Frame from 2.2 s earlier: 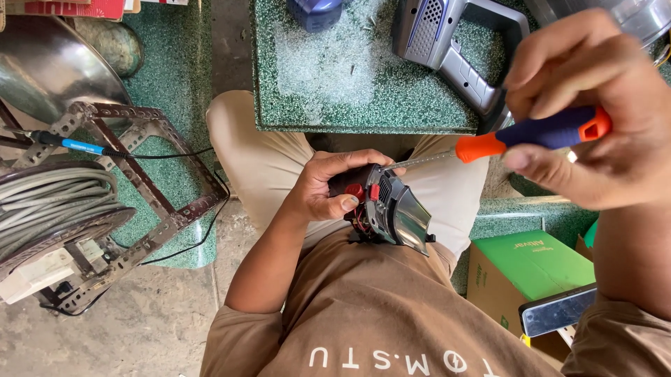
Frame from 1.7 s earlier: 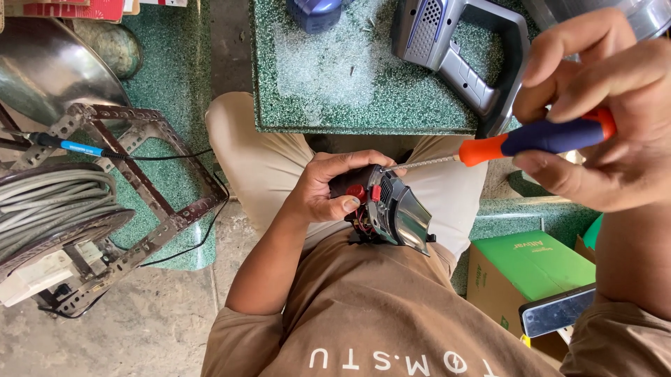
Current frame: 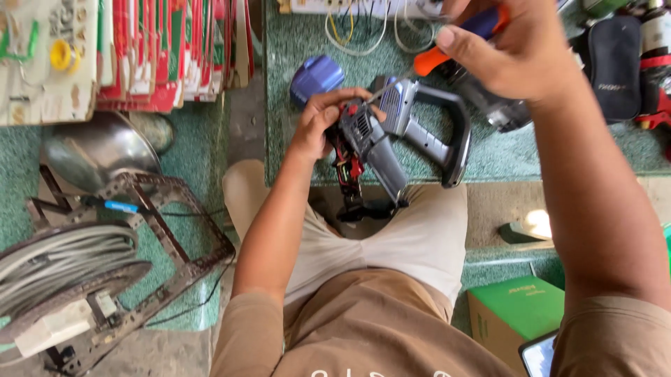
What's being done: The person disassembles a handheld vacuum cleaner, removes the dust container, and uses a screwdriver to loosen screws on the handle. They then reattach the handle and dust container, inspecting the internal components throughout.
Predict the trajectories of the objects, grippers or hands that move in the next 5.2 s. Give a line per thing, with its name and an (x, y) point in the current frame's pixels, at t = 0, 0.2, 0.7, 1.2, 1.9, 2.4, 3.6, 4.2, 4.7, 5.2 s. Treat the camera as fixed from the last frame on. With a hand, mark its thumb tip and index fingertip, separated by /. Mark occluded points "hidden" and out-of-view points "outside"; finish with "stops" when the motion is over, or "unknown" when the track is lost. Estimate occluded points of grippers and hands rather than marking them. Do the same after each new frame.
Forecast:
orange and blue screwdriver: (440, 53) (438, 55) (428, 59) (451, 75) (560, 135) (539, 132) stops
black vacuum body with wires and grey cover: (362, 157) (362, 160) (358, 165) (362, 169) (364, 159) (356, 170) (355, 164) (359, 149) stops
left hand: (338, 113)/(367, 101) (329, 113)/(363, 102) (324, 113)/(355, 104) (331, 116)/(357, 108) (340, 107)/(367, 96) (343, 114)/(362, 102) (348, 113)/(359, 105) (342, 102)/(355, 87) (348, 104)/(360, 88) (348, 99)/(359, 91)
right hand: (444, 22)/(450, 33) (443, 37)/(449, 15) (434, 44)/(436, 27) (472, 76)/(470, 69) (553, 140)/(563, 138) (394, 116)/(396, 105) (367, 115)/(364, 105) (371, 98)/(370, 91) (375, 131)/(377, 117) (379, 123)/(380, 116)

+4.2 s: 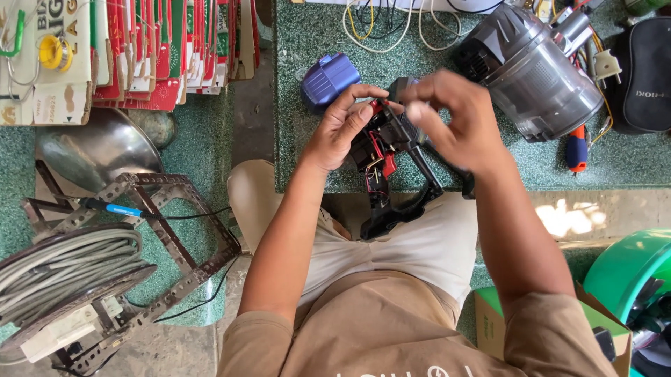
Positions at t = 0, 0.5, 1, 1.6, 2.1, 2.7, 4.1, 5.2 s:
black vacuum body with wires and grey cover: (386, 162) (388, 163) (388, 163) (390, 163) (381, 168) (384, 168) (395, 166) (403, 151)
grey vacuum handle shell with purple vent: (411, 105) (411, 105) (411, 105) (411, 105) (411, 105) (411, 105) (411, 105) (512, 162)
left hand: (369, 110)/(384, 93) (376, 113)/(390, 94) (376, 108)/(388, 97) (373, 111)/(375, 103) (371, 114)/(363, 118) (373, 112)/(368, 114) (372, 112)/(367, 114) (360, 106)/(380, 89)
right hand: (405, 110)/(402, 99) (403, 141)/(406, 126) (408, 133)/(409, 125) (401, 136)/(409, 123) (398, 142)/(406, 134) (421, 131)/(424, 132) (443, 167)/(479, 109) (499, 206)/(534, 182)

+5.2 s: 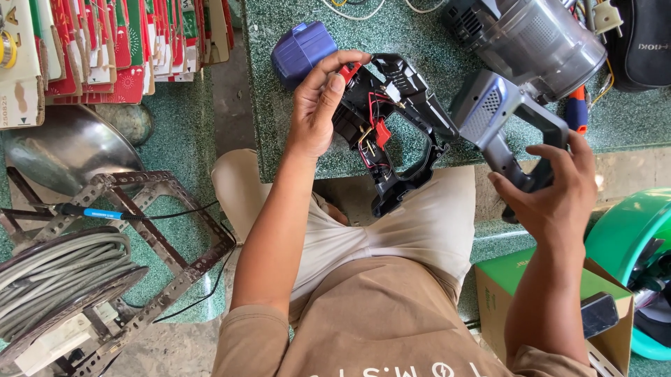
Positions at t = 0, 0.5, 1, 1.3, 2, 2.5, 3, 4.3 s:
black vacuum body with wires and grey cover: (390, 128) (395, 108) (411, 97) (413, 96) (408, 100) (389, 118) (412, 135) (405, 117)
grey vacuum handle shell with purple vent: (508, 131) (473, 160) (424, 151) (425, 150) (425, 151) (450, 151) (520, 139) (413, 169)
left hand: (339, 80)/(360, 60) (346, 88)/(362, 65) (353, 114)/(365, 91) (353, 114)/(364, 92) (355, 125)/(367, 99) (354, 126)/(364, 99) (356, 124)/(366, 96) (383, 178)/(376, 121)
right hand: (497, 179)/(532, 150) (462, 200)/(504, 168) (430, 188)/(477, 144) (433, 186)/(490, 131) (441, 189)/(497, 135) (455, 202)/(512, 134) (502, 203)/(535, 127) (441, 194)/(489, 131)

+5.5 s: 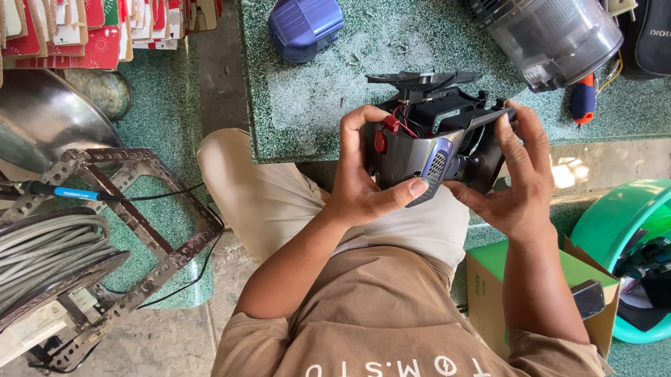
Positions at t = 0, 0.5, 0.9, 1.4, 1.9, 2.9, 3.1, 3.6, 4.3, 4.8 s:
black vacuum body with wires and grey cover: (428, 107) (437, 121) (447, 145) (455, 133) (452, 154) (453, 128) (467, 109) (426, 144) (415, 226) (408, 247)
grey vacuum handle shell with purple vent: (432, 159) (437, 178) (438, 194) (436, 184) (436, 201) (439, 177) (427, 156) (371, 174) (364, 204) (358, 207)
left hand: (418, 183)/(386, 121) (399, 214)/(372, 149) (391, 233)/(368, 164) (414, 211)/(388, 95) (407, 220)/(390, 118) (432, 186)/(411, 86) (396, 168)/(384, 68) (339, 149)/(351, 91) (347, 185)/(368, 128) (336, 171)/(368, 129)
right hand: (447, 179)/(502, 122) (513, 172)/(557, 111) (495, 194)/(497, 150) (484, 192)/(504, 141) (487, 217)/(505, 163) (480, 189)/(494, 155) (485, 177)/(491, 152) (447, 264)/(430, 194) (406, 178)/(410, 182) (404, 171)/(392, 162)

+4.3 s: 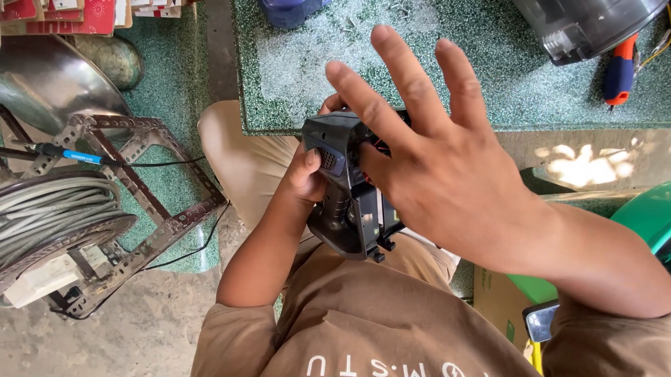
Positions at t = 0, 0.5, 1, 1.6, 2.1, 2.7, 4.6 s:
black vacuum body with wires and grey cover: (388, 204) (383, 226) (394, 217) (391, 198) (392, 189) (394, 170) outside
grey vacuum handle shell with purple vent: (341, 178) (338, 182) (344, 176) (335, 184) (342, 182) (321, 182) outside
left hand: (319, 156)/(351, 97) (313, 141)/(356, 99) (308, 129)/(360, 100) (302, 116)/(370, 123) (307, 120)/(376, 97) (286, 115)/(350, 83) outside
right hand: (374, 150)/(381, 155) (376, 143)/(367, 133) (400, 126)/(388, 124) (398, 163)/(393, 153) (400, 156)/(384, 143) (461, 357)/(406, 351) (427, 39)/(425, 41)

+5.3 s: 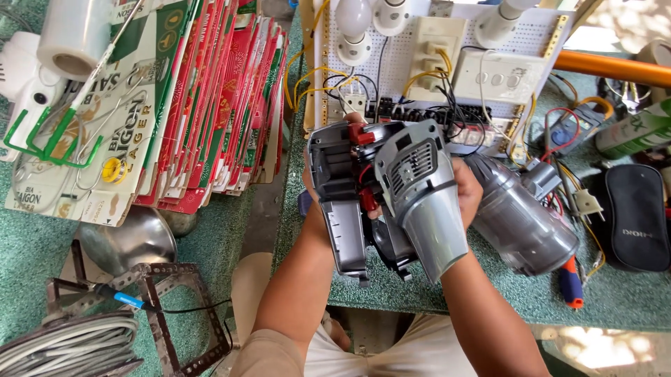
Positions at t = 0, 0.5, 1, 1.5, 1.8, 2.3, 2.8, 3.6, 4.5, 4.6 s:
black vacuum body with wires and grey cover: (407, 194) (416, 177) (414, 183) (411, 165) (387, 145) (377, 123) (365, 142) (370, 183) (372, 167) (373, 167)
grey vacuum handle shell with purple vent: (338, 199) (358, 187) (356, 191) (364, 182) (334, 176) (335, 163) (325, 174) (306, 202) (313, 195) (314, 195)
left hand: (310, 140)/(363, 114) (316, 144)/(362, 106) (316, 151)/(360, 110) (318, 165)/(338, 105) (287, 157)/(319, 110) (282, 153)/(328, 114) (267, 156)/(280, 103) (276, 158)/(318, 100) (285, 166)/(300, 115) (286, 176)/(292, 124)
right hand: (431, 180)/(434, 184) (439, 162)/(430, 166) (438, 158)/(418, 163) (445, 151)/(412, 156) (461, 166)/(396, 189) (420, 207)/(391, 188) (419, 206)/(378, 173) (408, 232)/(383, 165) (412, 224)/(385, 170) (412, 222)/(386, 170)

